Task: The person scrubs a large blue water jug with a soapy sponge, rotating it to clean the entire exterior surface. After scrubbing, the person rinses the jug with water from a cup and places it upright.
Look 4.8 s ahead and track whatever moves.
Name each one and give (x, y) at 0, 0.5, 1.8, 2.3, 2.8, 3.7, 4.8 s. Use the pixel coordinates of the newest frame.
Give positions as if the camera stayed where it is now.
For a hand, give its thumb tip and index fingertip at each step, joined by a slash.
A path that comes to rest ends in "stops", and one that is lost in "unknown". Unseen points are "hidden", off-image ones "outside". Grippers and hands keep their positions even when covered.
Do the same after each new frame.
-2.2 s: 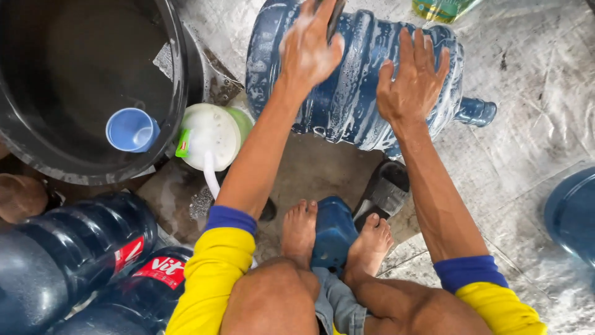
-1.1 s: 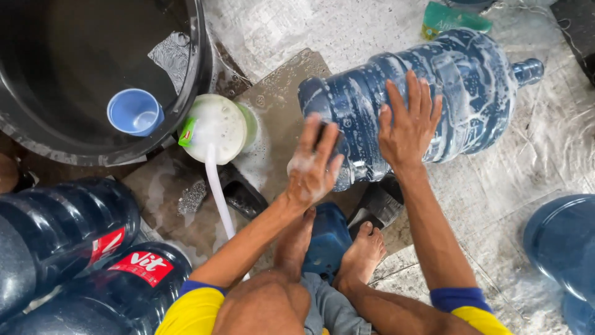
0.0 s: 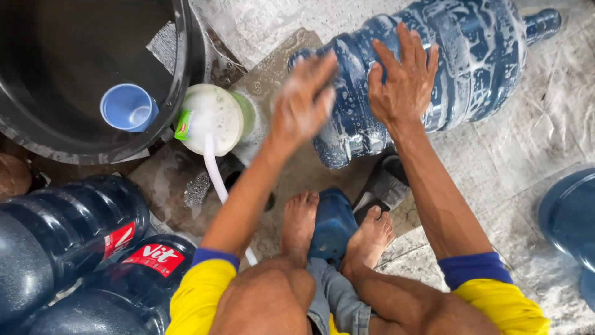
large blue water jug with Club label: (414, 76) (413, 79) (393, 63) (386, 56) (398, 65) (380, 62) (381, 68)
dark scrub brush with white bristles: (316, 79) (306, 69) (345, 156) (273, 70) (283, 81) (292, 105) (311, 143)
left hand: (329, 95)/(332, 63) (312, 78)/(303, 45) (344, 159)/(349, 123) (296, 101)/(294, 62) (293, 81)/(294, 56) (309, 121)/(304, 91) (319, 147)/(300, 127)
right hand: (377, 64)/(373, 41) (377, 66)/(374, 44) (377, 113)/(377, 82) (355, 124)/(382, 94) (384, 145)/(417, 128) (353, 118)/(393, 85) (359, 116)/(390, 86)

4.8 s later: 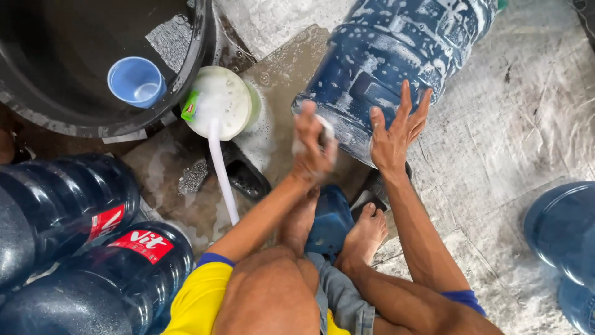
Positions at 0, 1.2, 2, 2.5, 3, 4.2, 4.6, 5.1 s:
large blue water jug with Club label: (395, 63) (400, 61) (405, 57) (398, 52) (392, 59) (408, 70) (407, 87) (401, 76)
dark scrub brush with white bristles: (322, 132) (329, 110) (305, 89) (309, 89) (319, 117) (292, 84) (299, 70) (294, 77)
left hand: (329, 136)/(312, 115) (336, 122)/(334, 88) (321, 103)/(308, 63) (324, 109)/(317, 71) (324, 123)/(317, 93) (294, 75)/(299, 69) (306, 80)/(304, 44) (303, 95)/(293, 52)
right hand: (371, 108)/(402, 82) (377, 113)/(411, 87) (395, 109)/(415, 96) (366, 115)/(376, 83) (372, 116)/(385, 86) (428, 131)/(432, 119) (385, 159)/(381, 138) (352, 148)/(374, 116)

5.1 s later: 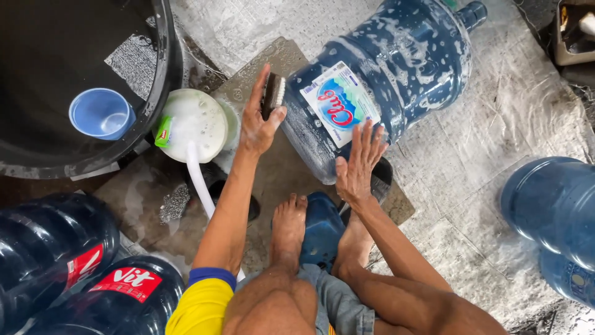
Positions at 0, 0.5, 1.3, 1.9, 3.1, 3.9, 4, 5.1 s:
large blue water jug with Club label: (377, 84) (390, 96) (396, 101) (370, 84) (345, 64) (314, 55) (312, 58) (306, 52)
dark scrub brush with white bristles: (273, 95) (286, 89) (330, 73) (183, 120) (201, 139) stops
light blue plastic cup: (101, 114) (101, 114) (101, 114) (101, 114) (105, 58) (290, 21) (292, 34) (203, 50)
left hand: (283, 110)/(268, 69) (297, 104)/(286, 71) (338, 89)/(336, 60) (204, 129)/(175, 101) (120, 80)/(111, 72) (286, 36)/(283, 28) (278, 39)/(276, 26) (228, 73)/(218, 40)
right hand: (338, 158)/(355, 124) (305, 172)/(320, 138) (312, 172)/(315, 158) (292, 154)/(287, 135) (294, 162)/(278, 132) (282, 121)/(285, 87) (284, 122)/(284, 106) (265, 141)/(261, 104)

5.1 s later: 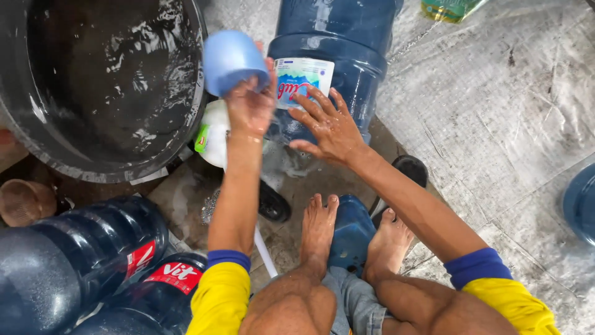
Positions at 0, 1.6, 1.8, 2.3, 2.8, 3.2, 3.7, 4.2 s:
large blue water jug with Club label: (330, 56) (359, 56) (358, 55) (362, 57) (346, 54) (356, 63) (378, 72) (346, 54)
light blue plastic cup: (234, 63) hidden outside (163, 87) outside (319, 22) (286, 79) (238, 76)
left hand: (257, 82)/(249, 53) outside outside (154, 98)/(152, 105) (291, 10)/outside (298, 36)/(299, 28) (299, 82)/(307, 84) (266, 66)/(278, 59)
right hand: (293, 143)/(289, 109) (306, 92)/(336, 37) (311, 92)/(353, 36) (323, 91)/(371, 35) (296, 83)/(337, 31) (386, 56)/(405, 48) (434, 59)/(415, 66) (448, 65)/(429, 46)

